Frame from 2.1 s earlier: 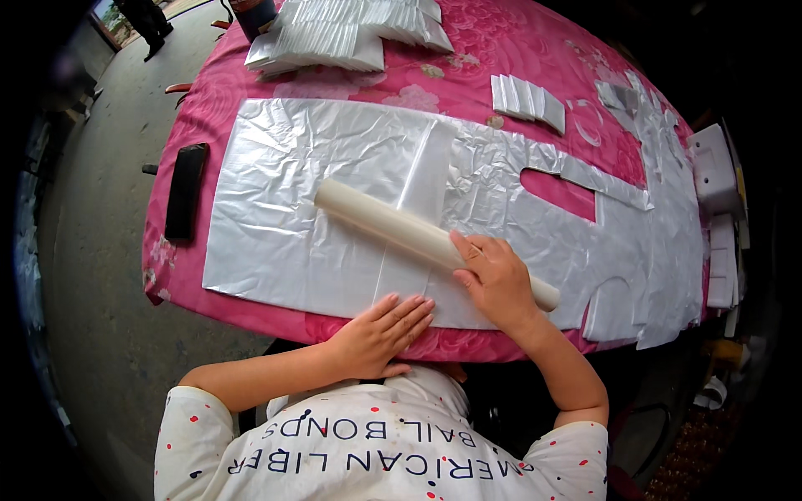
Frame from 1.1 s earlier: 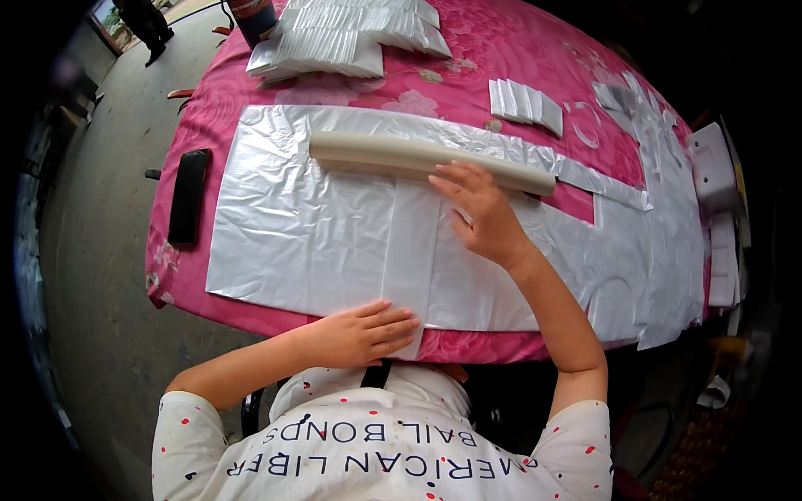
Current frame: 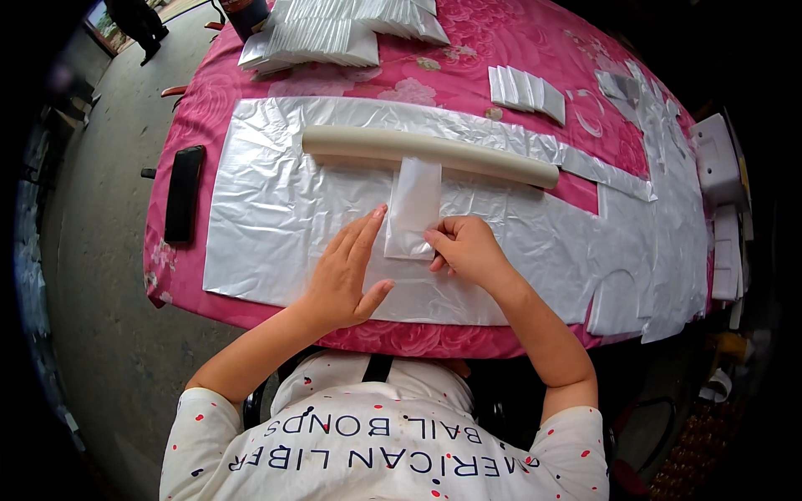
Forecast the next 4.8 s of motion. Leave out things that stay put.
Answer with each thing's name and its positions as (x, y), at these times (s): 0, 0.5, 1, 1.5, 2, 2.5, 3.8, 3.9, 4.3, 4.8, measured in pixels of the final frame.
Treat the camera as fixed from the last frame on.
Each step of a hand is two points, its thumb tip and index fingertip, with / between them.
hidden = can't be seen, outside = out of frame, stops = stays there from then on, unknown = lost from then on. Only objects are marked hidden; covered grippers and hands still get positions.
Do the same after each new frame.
folded translucent plastic bag: (412, 210) (415, 209) (419, 216) (411, 259) (411, 229) (419, 231) hidden hidden (531, 91) (566, 100)
left hand: (397, 288)/(378, 208) (409, 283)/(409, 225) (396, 263)/(414, 232) (381, 296)/(408, 269) (392, 244)/(366, 189) (434, 269)/(413, 198) (318, 365)/(320, 360) (325, 360)/(324, 353) (341, 340)/(344, 319) (345, 328)/(353, 307)
right hand: (427, 233)/(427, 244) (433, 252)/(442, 211) (442, 244)/(425, 226) (433, 290)/(421, 276) (422, 232)/(437, 253) (421, 230)/(434, 250) (303, 368)/(288, 333) (325, 350)/(323, 336) (540, 103)/(534, 104) (549, 114)/(563, 105)

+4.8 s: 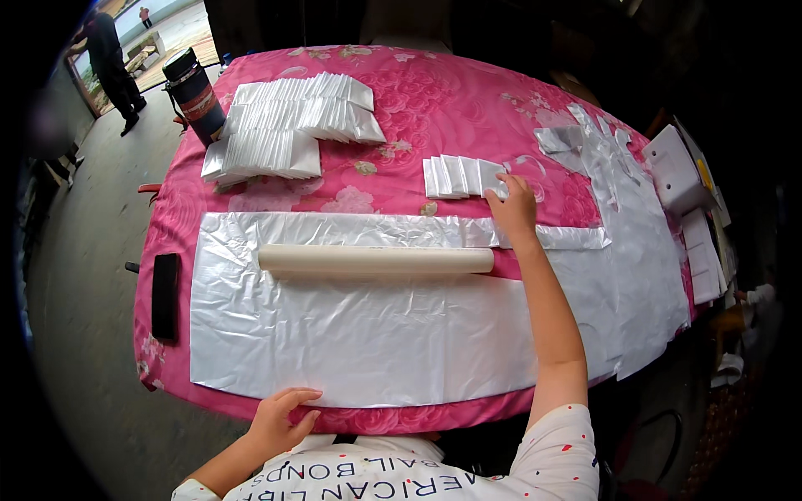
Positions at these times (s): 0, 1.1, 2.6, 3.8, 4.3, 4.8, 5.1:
white plastic tube: (376, 261) (434, 326) (439, 336) stops
translucent plastic bag with handles: (351, 309) (351, 309) (351, 309) (363, 297) (345, 290) (316, 309) (325, 307)
left hand: (314, 415)/(318, 397) (447, 382)/(452, 344) (361, 350)/(369, 312) (422, 359)/(422, 319) (431, 355)/(425, 318) (414, 339)/(414, 298) (399, 228)/(418, 240)
right hand: (485, 191)/(498, 177) (598, 314)/(602, 300) (432, 426)/(448, 423) (618, 214)/(611, 199) (241, 304)/(232, 276) (362, 388)/(347, 357) (458, 369)/(458, 337)

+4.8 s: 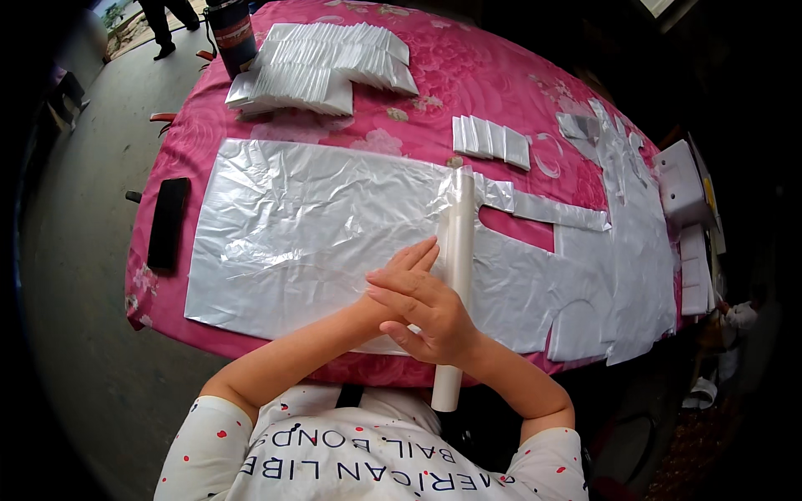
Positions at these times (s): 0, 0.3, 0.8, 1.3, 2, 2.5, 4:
white plastic tube: (457, 278) (454, 285) (390, 277) (276, 258) (254, 245) (351, 235) (326, 326)
translucent plastic bag with handles: (345, 235) (345, 241) (330, 250) (271, 239) (257, 211) (360, 202) (385, 268)
left hand: (429, 287)/(433, 246) (427, 175)/(439, 193) (314, 194)/(340, 206) (206, 324)/(224, 307) (260, 374)/(264, 337) (319, 358)/(331, 339) (256, 410)/(286, 410)
right hand: (380, 326)/(371, 289) (469, 322)/(472, 290) (349, 346)/(333, 297) (291, 297)/(275, 255) (231, 227)/(251, 195) (321, 229)/(339, 196) (459, 197)/(458, 201)

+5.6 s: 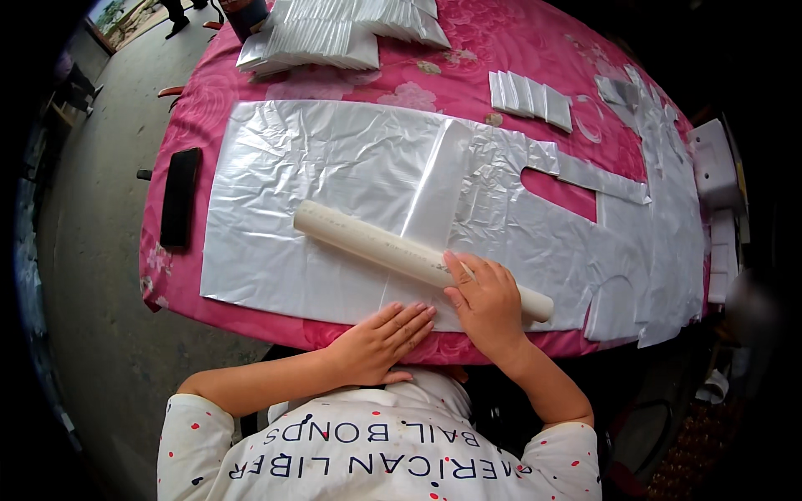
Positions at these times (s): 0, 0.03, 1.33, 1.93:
white plastic tube: (420, 259) (432, 251) (450, 159) (450, 159)
translucent plastic bag with handles: (430, 222) (430, 220) (424, 254) (429, 288)
left hand: (415, 377)/(428, 322) (415, 378)/(428, 323) (386, 356)/(413, 339) (404, 339)/(427, 287)
right hand: (455, 288)/(454, 251) (464, 283)/(464, 246) (456, 283)/(432, 259) (449, 305)/(437, 286)

